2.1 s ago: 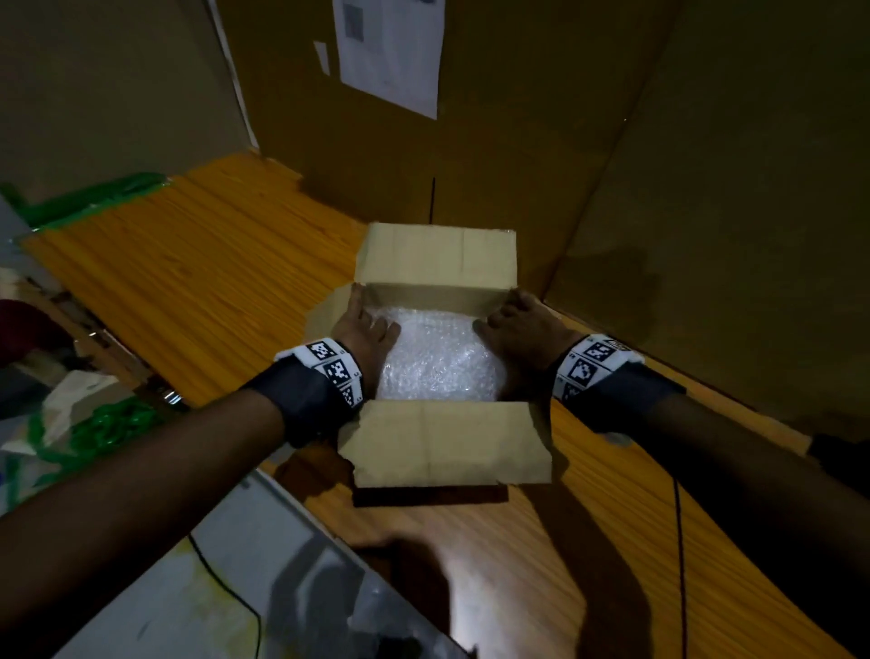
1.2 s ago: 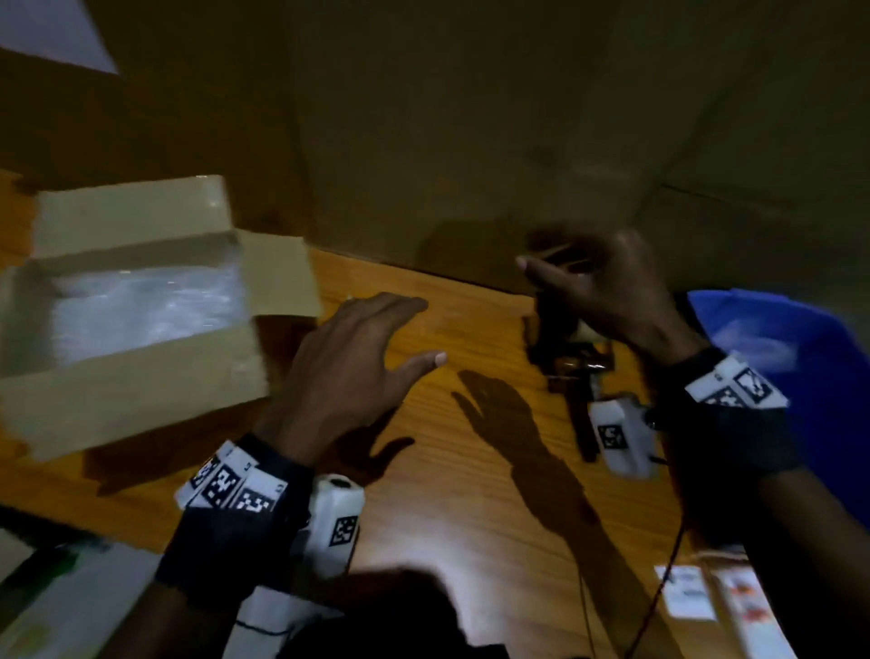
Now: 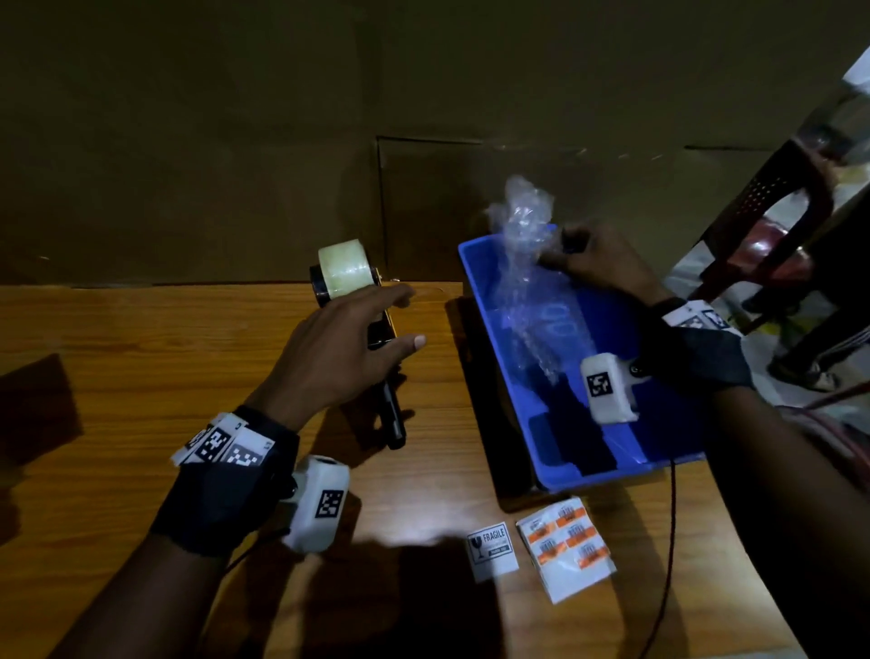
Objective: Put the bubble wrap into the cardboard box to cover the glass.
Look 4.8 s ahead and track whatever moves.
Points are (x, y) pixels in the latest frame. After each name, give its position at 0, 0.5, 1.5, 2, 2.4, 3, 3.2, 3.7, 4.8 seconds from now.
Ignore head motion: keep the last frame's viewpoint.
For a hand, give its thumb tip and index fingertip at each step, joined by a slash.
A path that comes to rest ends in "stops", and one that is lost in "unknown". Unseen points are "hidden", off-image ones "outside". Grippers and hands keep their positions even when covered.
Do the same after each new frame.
clear bubble wrap sheet: (533, 279) (262, 286) outside outside outside outside outside outside outside
left hand: (423, 339)/(415, 292) (209, 278)/(222, 255) outside outside outside outside outside outside outside
right hand: (536, 258)/(545, 265) (290, 266)/(264, 256) outside outside outside outside outside outside outside

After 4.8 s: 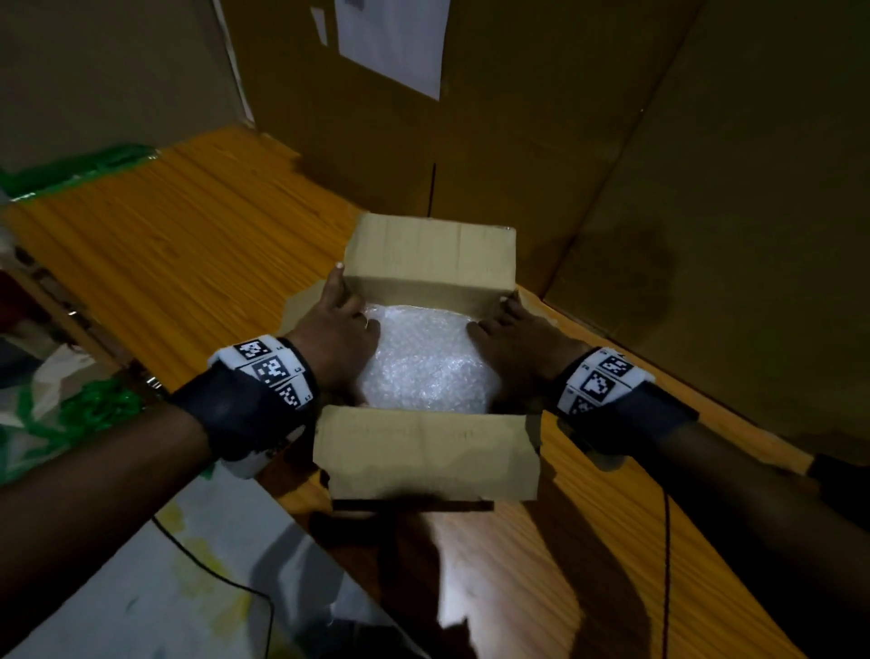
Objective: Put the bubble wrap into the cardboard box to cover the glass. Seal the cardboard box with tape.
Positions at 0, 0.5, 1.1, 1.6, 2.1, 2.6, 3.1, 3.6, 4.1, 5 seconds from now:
brown cardboard box: (428, 378) (434, 376) (442, 393) (434, 382) (431, 374) (431, 393) (430, 397) (429, 392) (435, 373) (602, 413)
left hand: (375, 399)/(369, 320) (356, 374)/(335, 336) (358, 354)/(327, 300) (365, 405)/(374, 386) (347, 284)/(338, 259) (342, 268)/(352, 304) (333, 390)/(353, 336) (346, 434)/(338, 305) (369, 345)/(341, 290) (611, 363)/(596, 329)
right hand: (476, 403)/(472, 328) (560, 358)/(566, 341) (555, 332)/(560, 300) (478, 388)/(471, 370) (500, 274)/(507, 258) (520, 311)/(503, 312) (527, 395)/(500, 359) (528, 435)/(511, 346) (496, 363)/(494, 308) (674, 450)/(708, 438)

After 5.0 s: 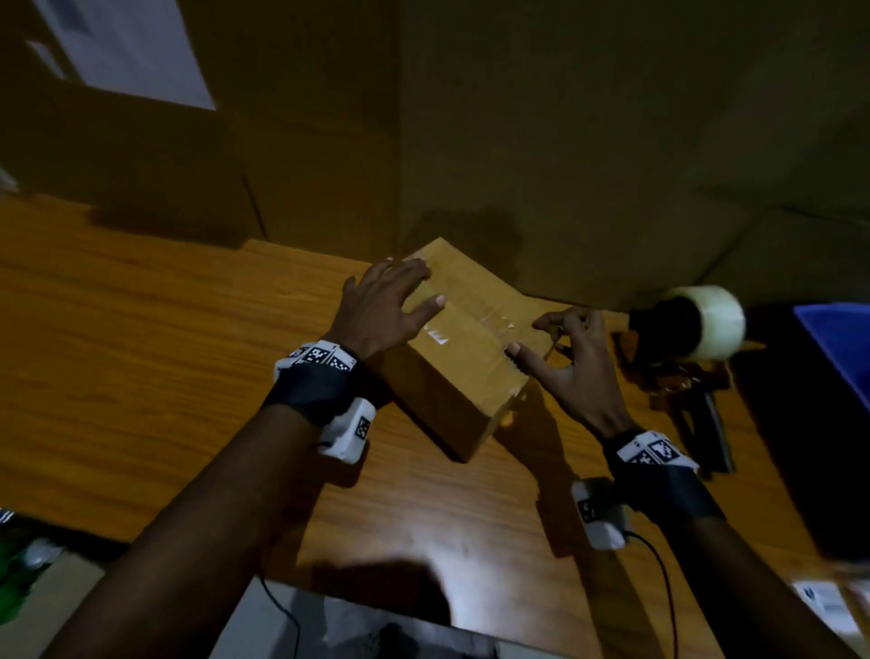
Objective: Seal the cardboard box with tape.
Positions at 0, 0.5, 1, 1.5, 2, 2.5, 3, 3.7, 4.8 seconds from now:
brown cardboard box: (459, 342) (492, 356) (497, 357) (492, 355) (509, 371) stops
yellow and black tape dispenser: (687, 356) (711, 359) (701, 353) (723, 314) (671, 232) (664, 192) (679, 185) (679, 211) (582, 317)
left hand: (444, 297)/(432, 275) (532, 343)/(506, 301) (536, 346)/(503, 301) (539, 344)/(505, 299) (514, 259)/(510, 212) (497, 229)/(515, 253) (528, 248)/(525, 266) (504, 261)/(507, 234) (436, 235)/(429, 209)
right hand: (514, 346)/(537, 327) (678, 385)/(702, 379) (675, 405)/(673, 405) (696, 374)/(691, 375) (629, 313)/(615, 322) (628, 285)/(615, 295) (645, 282)/(630, 291) (650, 310)/(641, 319) (611, 405)/(615, 413)

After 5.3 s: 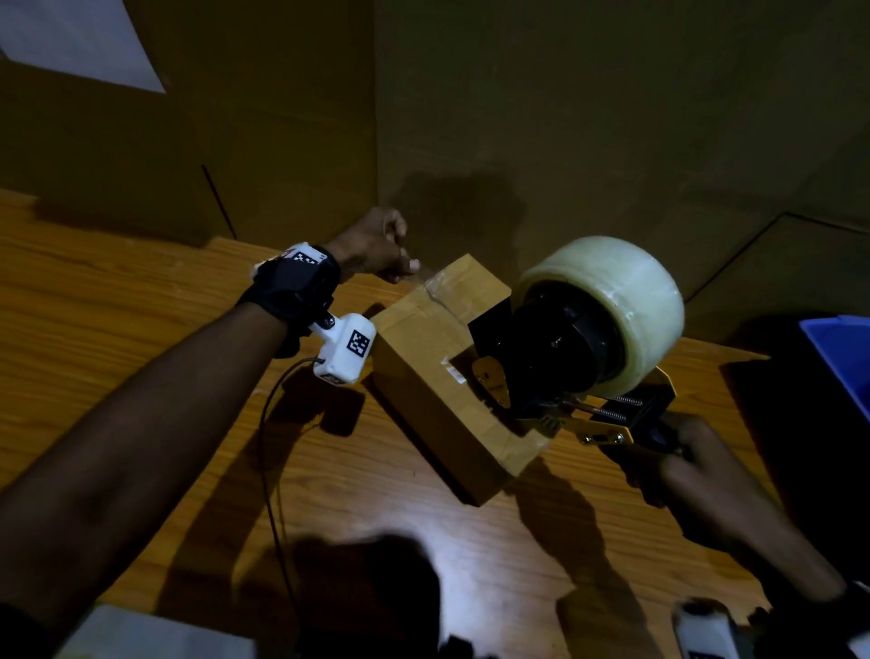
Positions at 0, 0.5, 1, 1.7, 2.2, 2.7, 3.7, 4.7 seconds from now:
brown cardboard box: (455, 378) (455, 378) (461, 379) (484, 391) (499, 392) (503, 395) (500, 427) (483, 427)
yellow and black tape dispenser: (582, 351) (583, 348) (586, 343) (650, 400) (672, 468) (639, 498) (680, 387) (838, 381)
left hand: (411, 268)/(401, 238) (418, 251)/(401, 270) (423, 302)/(430, 302) (499, 359)/(499, 317) (497, 355)/(496, 316) (512, 369)/(505, 320) (645, 455)/(562, 366) (647, 401)/(660, 345)
right hand: (609, 442)/(618, 458) (616, 449)/(619, 456) (611, 442)/(610, 449) (665, 506)/(663, 510) (696, 564)/(689, 565) (648, 581)/(646, 600) (676, 457)/(678, 474) (766, 478)/(746, 480)

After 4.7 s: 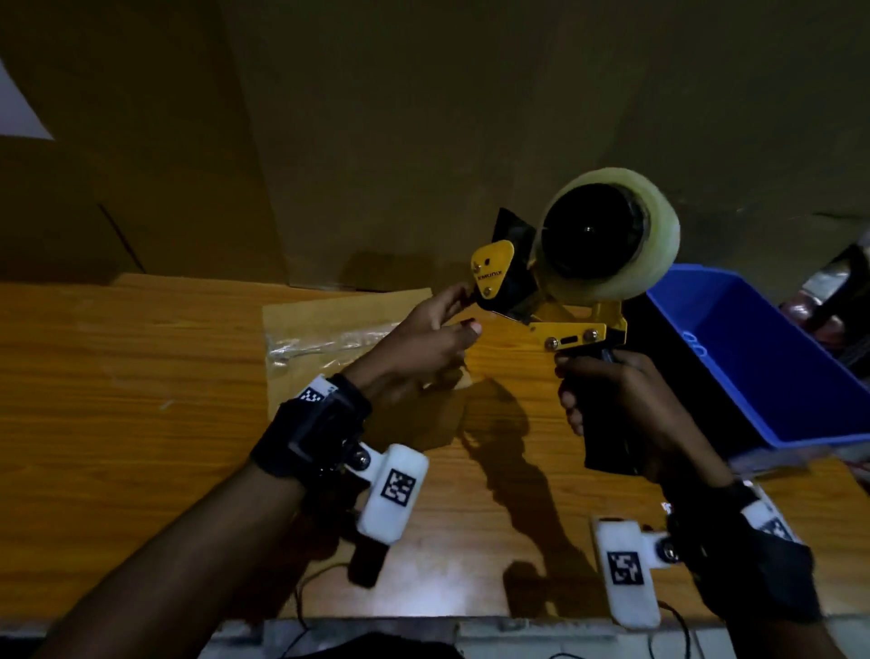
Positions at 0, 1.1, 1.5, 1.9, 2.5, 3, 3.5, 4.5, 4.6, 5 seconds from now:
brown cardboard box: (364, 370) (364, 370) (364, 370) (364, 370) (364, 370) (364, 370) (365, 377) (374, 387) (375, 387) (381, 385)
yellow and black tape dispenser: (585, 279) (628, 258) (625, 268) (633, 316) (550, 346) (529, 358) (528, 351) (553, 467) (538, 458) (545, 448)
left hand: (477, 324)/(485, 283) (502, 326)/(509, 326) (468, 296)/(484, 300) (419, 250)/(421, 254) (430, 270)/(412, 271) (427, 285)/(405, 285) (427, 328)/(433, 294) (438, 352)/(432, 290) (440, 354)/(429, 290) (444, 354)/(424, 296)
right hand: (558, 359)/(550, 366) (601, 348)/(594, 359) (609, 367)/(603, 374) (609, 417)/(601, 420) (524, 441)/(530, 457) (512, 455)/(514, 462) (513, 446)/(519, 461) (555, 559)/(574, 584) (539, 551)/(560, 575) (542, 531)/(533, 542)

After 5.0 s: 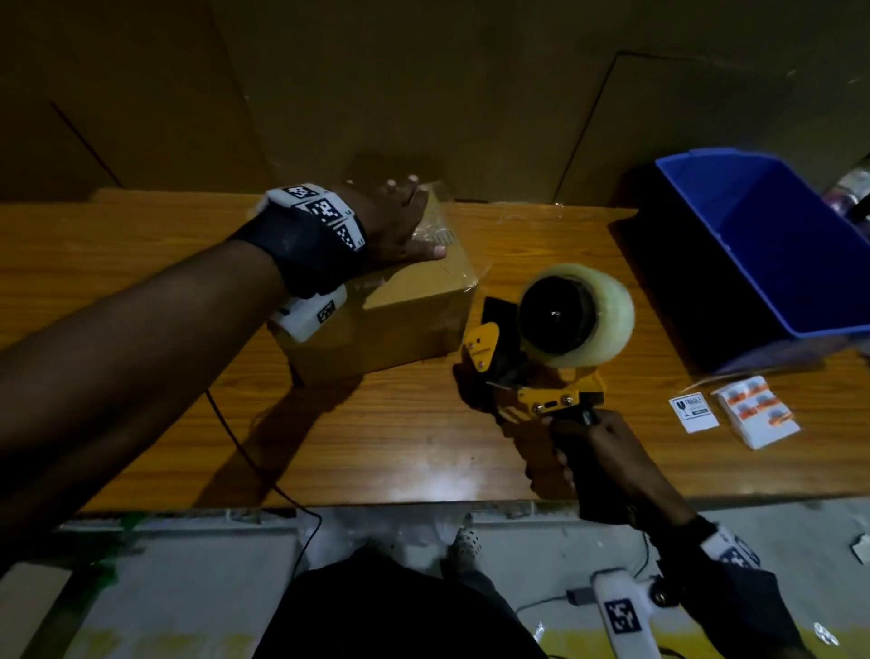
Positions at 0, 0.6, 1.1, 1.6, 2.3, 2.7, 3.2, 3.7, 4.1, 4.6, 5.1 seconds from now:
brown cardboard box: (381, 285) (381, 279) (362, 275) (347, 275) (273, 277) (270, 275) (265, 284) (232, 291) (228, 293) (240, 293) (237, 288)
yellow and black tape dispenser: (555, 347) (573, 243) (542, 245) (549, 242) stops
left hand: (447, 252)/(423, 192) (466, 294)/(436, 238) (402, 309)/(399, 268) (418, 318)/(394, 272) (337, 344)/(292, 277) (344, 319)/(296, 287) (298, 321)/(248, 288) (191, 352)/(160, 296) (205, 344)/(171, 295) (260, 345)/(228, 314) (199, 247)/(202, 210)
right hand: (549, 424)/(540, 435) (569, 309)/(575, 327) (550, 299)/(556, 315) (508, 240)/(518, 252) (336, 308)/(322, 252) (354, 270)/(330, 230) (335, 263)/(315, 246) (304, 295)/(269, 284) (300, 324)/(262, 285) (299, 308)/(272, 274) (287, 319)/(250, 306)

